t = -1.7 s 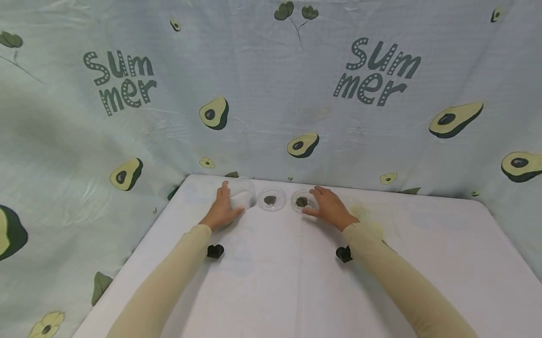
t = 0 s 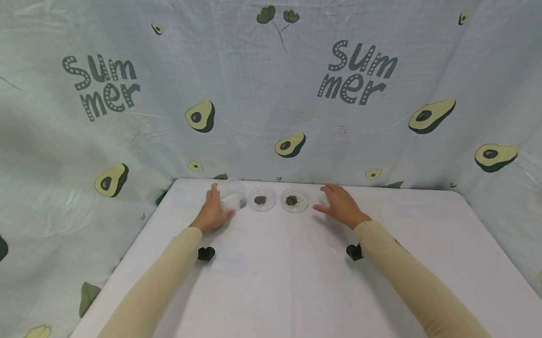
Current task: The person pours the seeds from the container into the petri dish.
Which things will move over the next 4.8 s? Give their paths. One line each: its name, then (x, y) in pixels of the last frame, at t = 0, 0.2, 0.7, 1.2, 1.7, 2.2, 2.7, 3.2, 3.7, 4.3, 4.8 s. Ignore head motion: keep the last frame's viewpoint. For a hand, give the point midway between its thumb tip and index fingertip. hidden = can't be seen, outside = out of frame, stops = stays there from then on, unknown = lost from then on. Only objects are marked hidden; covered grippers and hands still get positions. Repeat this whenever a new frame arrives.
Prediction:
clear plastic seed container: (231, 193) (232, 193) (231, 194) (229, 192) (228, 191) (230, 187) (235, 185) (241, 184) (249, 183) (260, 183) (267, 184)
left hand: (222, 196) (222, 196) (221, 195) (219, 193) (219, 189) (222, 185) (225, 183) (231, 182) (241, 182) (252, 181) (258, 181)

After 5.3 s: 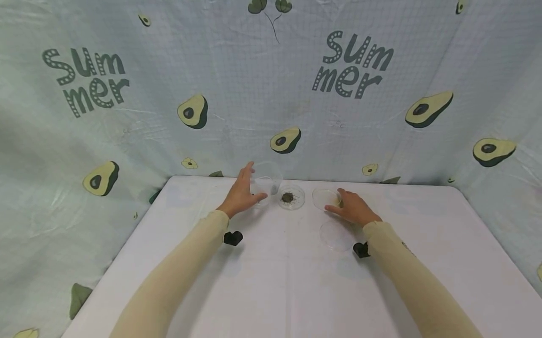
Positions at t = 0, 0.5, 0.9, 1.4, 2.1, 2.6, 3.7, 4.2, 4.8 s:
clear plastic seed container: (267, 179) (273, 178) (278, 178) (283, 179) (292, 179) (298, 179) (305, 182) (308, 183) (310, 184)
left hand: (257, 178) (264, 178) (268, 177) (273, 177) (282, 176) (287, 176) (295, 175) (301, 175) (308, 177)

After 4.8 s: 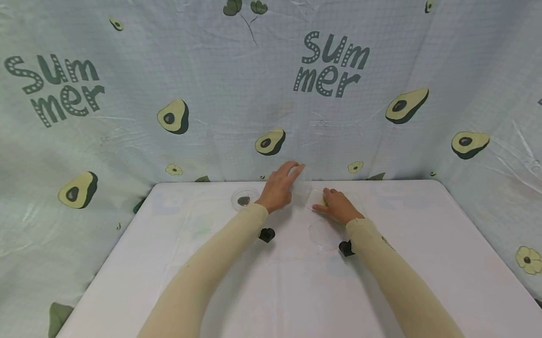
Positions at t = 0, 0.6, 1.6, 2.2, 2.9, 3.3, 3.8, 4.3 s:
left hand: (294, 178) (298, 178) (305, 181) (310, 181) (311, 180) (305, 178) (297, 174) (288, 176)

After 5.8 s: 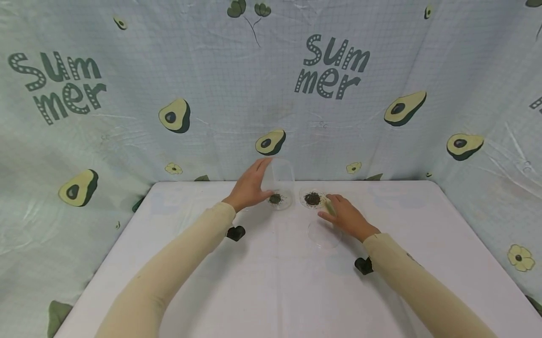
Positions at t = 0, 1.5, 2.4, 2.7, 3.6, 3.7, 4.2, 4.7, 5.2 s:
clear plastic seed container: (279, 178) (265, 182) (252, 187) (247, 188) (232, 190) (229, 191) (221, 192) (216, 194) (212, 197)
clear petri dish lid: (324, 233) (324, 233) (323, 232) (323, 232) (321, 230) (321, 229) (319, 224) (319, 221) (318, 218)
left hand: (269, 175) (252, 180) (241, 185) (236, 187) (221, 190) (219, 191) (212, 191) (208, 193) (205, 196)
right hand: (320, 204) (316, 219) (316, 232) (315, 233) (314, 231) (314, 229) (313, 224) (314, 219) (313, 215)

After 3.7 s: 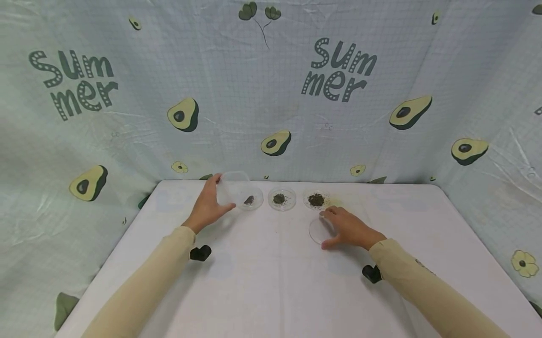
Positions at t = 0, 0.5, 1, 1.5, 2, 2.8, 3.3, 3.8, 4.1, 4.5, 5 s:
clear plastic seed container: (235, 190) (226, 191) (222, 193) (218, 195) stops
clear petri dish lid: (324, 230) (323, 225) (323, 222) (322, 219) (321, 216) (318, 209) (317, 205) (316, 202) stops
left hand: (225, 189) (218, 190) (214, 192) (210, 194) (209, 197) stops
right hand: (318, 230) (318, 225) (318, 220) (317, 216) (315, 213) (314, 207) (311, 204) (313, 202) (313, 201) (311, 199) (311, 197)

